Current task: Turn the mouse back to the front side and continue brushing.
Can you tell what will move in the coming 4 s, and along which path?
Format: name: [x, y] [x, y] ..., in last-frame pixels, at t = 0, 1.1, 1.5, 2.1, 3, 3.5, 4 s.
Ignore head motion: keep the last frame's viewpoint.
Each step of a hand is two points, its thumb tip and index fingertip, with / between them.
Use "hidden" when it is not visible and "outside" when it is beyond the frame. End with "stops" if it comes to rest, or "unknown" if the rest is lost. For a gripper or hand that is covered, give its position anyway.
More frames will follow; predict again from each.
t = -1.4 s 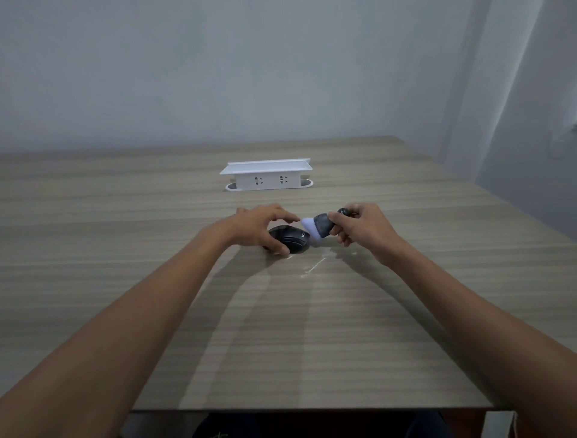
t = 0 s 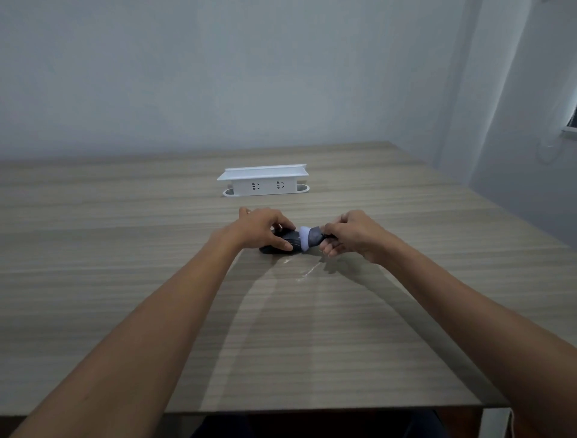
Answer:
dark brush with white bristles: [316, 237] [322, 229] [317, 232] [304, 232] [311, 237] [309, 239] [289, 231]
left hand: [293, 244]/[294, 226] [258, 233]/[277, 221] [267, 258]/[285, 234] [279, 257]/[278, 235] [275, 250]/[274, 236] stops
right hand: [324, 231]/[324, 241] [330, 220]/[334, 224] [325, 222]/[328, 225] [311, 221]/[315, 229] [326, 238]/[317, 245] [321, 237]/[315, 243] [296, 223]/[298, 228]

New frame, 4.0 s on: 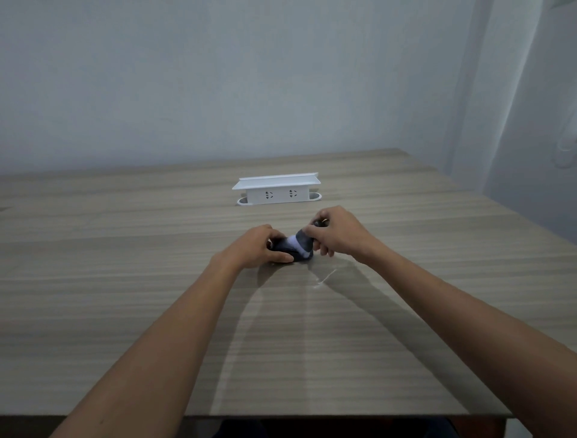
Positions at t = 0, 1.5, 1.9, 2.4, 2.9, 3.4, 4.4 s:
dark brush with white bristles: [304, 238] [294, 235] [300, 230] [299, 230] [342, 217] [375, 219] [381, 236]
left hand: [292, 257]/[287, 242] [290, 261]/[287, 246] [291, 261]/[285, 243] [291, 262]/[285, 243] [294, 259]/[288, 247] [305, 252]/[281, 249] [278, 228]/[264, 233]
right hand: [311, 231]/[313, 236] [295, 227]/[297, 230] [303, 221]/[304, 225] [301, 224]/[301, 227] [352, 213]/[346, 212] [386, 225]/[377, 215] [386, 238]/[392, 222]

